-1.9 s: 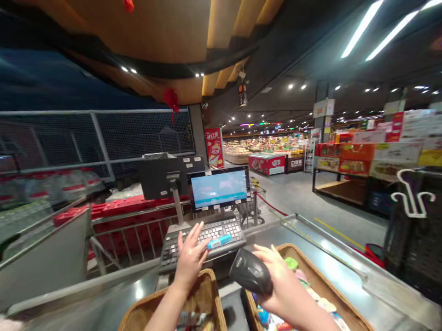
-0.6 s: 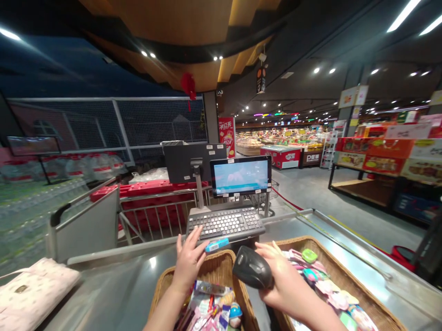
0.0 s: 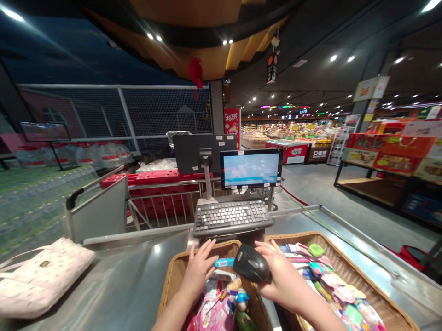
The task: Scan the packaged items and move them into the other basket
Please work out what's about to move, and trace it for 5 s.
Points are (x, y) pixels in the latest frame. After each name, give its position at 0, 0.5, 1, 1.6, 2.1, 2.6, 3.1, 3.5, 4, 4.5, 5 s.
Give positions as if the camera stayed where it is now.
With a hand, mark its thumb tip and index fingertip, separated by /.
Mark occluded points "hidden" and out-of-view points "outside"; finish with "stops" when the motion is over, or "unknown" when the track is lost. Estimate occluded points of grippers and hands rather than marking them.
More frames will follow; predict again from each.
black barcode scanner: (251, 264) (251, 264) (302, 255) (375, 253) (382, 252) (381, 252) (373, 252) (361, 251) (343, 247) (318, 243) (303, 244)
small blue candy pack: (224, 263) (225, 278) hidden hidden hidden hidden hidden hidden hidden hidden hidden
pale green candy pack with teal cap: (316, 268) (316, 268) (316, 268) (316, 268) (316, 268) (316, 265) (308, 260) (301, 252) (287, 241) (273, 224) (260, 223)
left hand: (212, 264)/(219, 260) (216, 281)/(219, 280) (256, 264)/(264, 255) (327, 274)/(325, 261) (322, 266)/(320, 260) (318, 264)/(317, 258) (305, 259)/(307, 256) (298, 252)/(299, 251) (287, 241)/(286, 241) (270, 226)/(270, 226) (254, 224)/(256, 223)
right hand: (261, 284)/(247, 266) (261, 283)/(249, 269) (314, 275)/(297, 252) (386, 274)/(365, 246) (395, 272)/(374, 244) (384, 266)/(372, 241) (384, 271)/(362, 244) (370, 268)/(351, 241) (355, 265)/(335, 242) (333, 261)/(314, 242) (314, 260)/(297, 240)

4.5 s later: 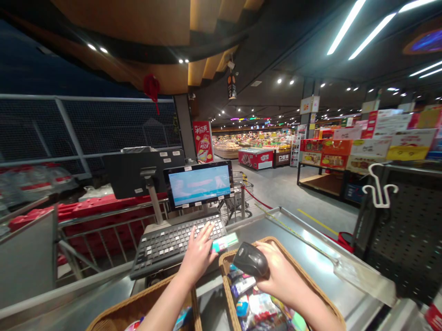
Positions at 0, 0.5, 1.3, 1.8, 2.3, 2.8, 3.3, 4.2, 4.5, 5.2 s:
black barcode scanner: (251, 261) (236, 266) (209, 286) (188, 315) (175, 327) (226, 300) (303, 269) (317, 256) (313, 253) (300, 253)
pale green candy pack with teal cap: (225, 243) (209, 245) (181, 265) (154, 300) outside hidden hidden hidden hidden hidden
lime green candy container: (271, 257) (271, 257) (271, 257) (271, 257) (271, 257) (271, 257) (271, 257) (270, 254) (268, 248) (254, 232)
left hand: (213, 249)/(214, 248) (196, 251)/(198, 249) (171, 275)/(172, 270) (139, 317)/(144, 308) outside (189, 314)/(193, 292) (272, 274)/(266, 254) (263, 253)/(266, 255) (260, 247)/(263, 249) (245, 234)/(249, 234)
right hand: (262, 280)/(247, 261) (244, 285)/(231, 263) (222, 306)/(207, 294) outside/(185, 321) outside (237, 324)/(220, 289) (308, 289)/(293, 259) (324, 274)/(308, 248) (321, 272)/(305, 244) (303, 269)/(292, 245)

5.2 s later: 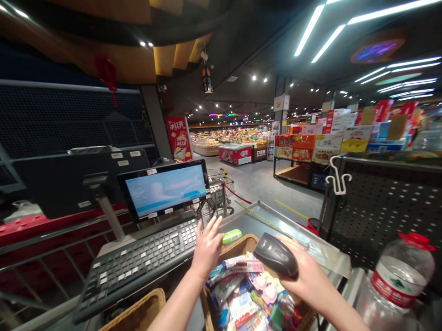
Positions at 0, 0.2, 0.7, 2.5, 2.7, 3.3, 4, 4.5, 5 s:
black barcode scanner: (276, 256) (271, 257) (252, 264) outside outside outside (257, 287) (288, 256) (286, 249)
lime green candy container: (231, 236) (225, 235) (204, 239) (117, 313) (115, 326) outside outside stops
left hand: (220, 241)/(225, 240) (213, 241)/(218, 239) (190, 246)/(196, 243) outside outside outside (221, 289)/(222, 269) (245, 271)/(246, 257) (244, 267)/(245, 261)
right hand: (278, 273)/(268, 248) (275, 277)/(264, 251) (261, 285)/(245, 256) outside outside outside (260, 312)/(247, 275) (294, 276)/(280, 250) (291, 266)/(278, 244)

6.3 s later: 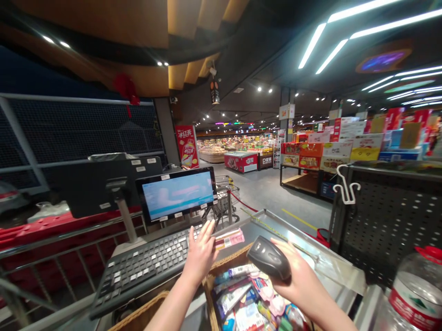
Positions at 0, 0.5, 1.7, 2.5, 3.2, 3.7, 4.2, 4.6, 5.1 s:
black barcode scanner: (269, 259) (248, 270) outside outside outside (252, 306) (286, 277) (284, 272) (276, 271)
pink rectangular candy box: (230, 239) (212, 243) (147, 277) (122, 328) outside outside stops
long white and purple candy stick pack: (240, 270) (240, 270) (240, 270) (240, 270) (240, 270) (240, 270) (240, 270) (248, 271) (240, 249)
left hand: (214, 247)/(217, 245) (193, 252)/(197, 248) (106, 307)/(114, 297) outside outside (212, 295)/(213, 281) (236, 268)/(238, 273) (234, 267)/(235, 274) (222, 254)/(224, 260)
right hand: (275, 279)/(262, 252) (255, 294)/(242, 264) outside outside outside outside/(245, 291) (290, 298)/(277, 267) (291, 293)/(275, 263) (280, 289)/(270, 261)

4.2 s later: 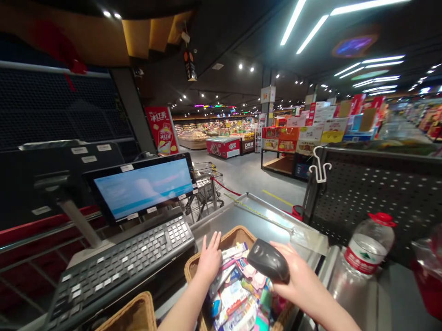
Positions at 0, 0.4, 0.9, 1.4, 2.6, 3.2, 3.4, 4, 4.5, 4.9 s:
black barcode scanner: (268, 261) (266, 257) (258, 257) (238, 269) outside outside outside outside outside (207, 330)
long white and purple candy stick pack: (233, 251) (232, 255) (222, 238) (205, 235) (108, 293) (76, 321) outside outside outside outside
left hand: (220, 255)/(222, 259) (217, 255)/(219, 261) (204, 247)/(206, 252) (180, 251)/(181, 256) (62, 329)/outside outside outside outside outside (174, 308)/(175, 296)
right hand: (272, 282)/(259, 253) (272, 276)/(258, 248) (263, 275)/(252, 248) (247, 290)/(233, 251) outside outside outside outside outside outside/(199, 313)

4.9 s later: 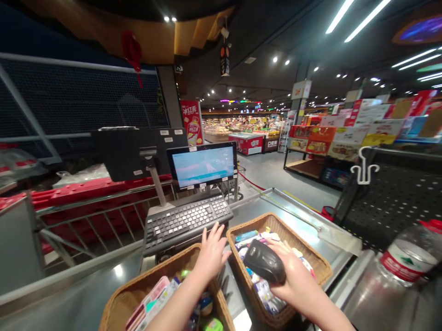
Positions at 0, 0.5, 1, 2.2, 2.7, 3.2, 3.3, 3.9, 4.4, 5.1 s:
black barcode scanner: (264, 262) (294, 239) (293, 230) (295, 232) (283, 231) (266, 245) (262, 248) (234, 268) (214, 292) (265, 266)
white candy pack with dark blue end: hidden (259, 235) (260, 235) (263, 226) (246, 210) (222, 219) (219, 221) (185, 250) (154, 311) hidden
left hand: (228, 251)/(228, 245) (254, 237)/(256, 238) (256, 242)/(258, 240) (253, 226)/(256, 223) (231, 213)/(237, 209) (203, 225)/(213, 217) (199, 227)/(209, 219) (163, 260)/(174, 247) (140, 321)/(151, 302) (205, 283)/(207, 265)
right hand: (275, 281)/(257, 251) (300, 254)/(288, 229) (298, 243)/(287, 224) (299, 245)/(289, 224) (293, 247)/(276, 224) (279, 262)/(257, 240) (276, 266)/(254, 247) (250, 286)/(227, 270) (227, 313)/(206, 295) (276, 285)/(257, 255)

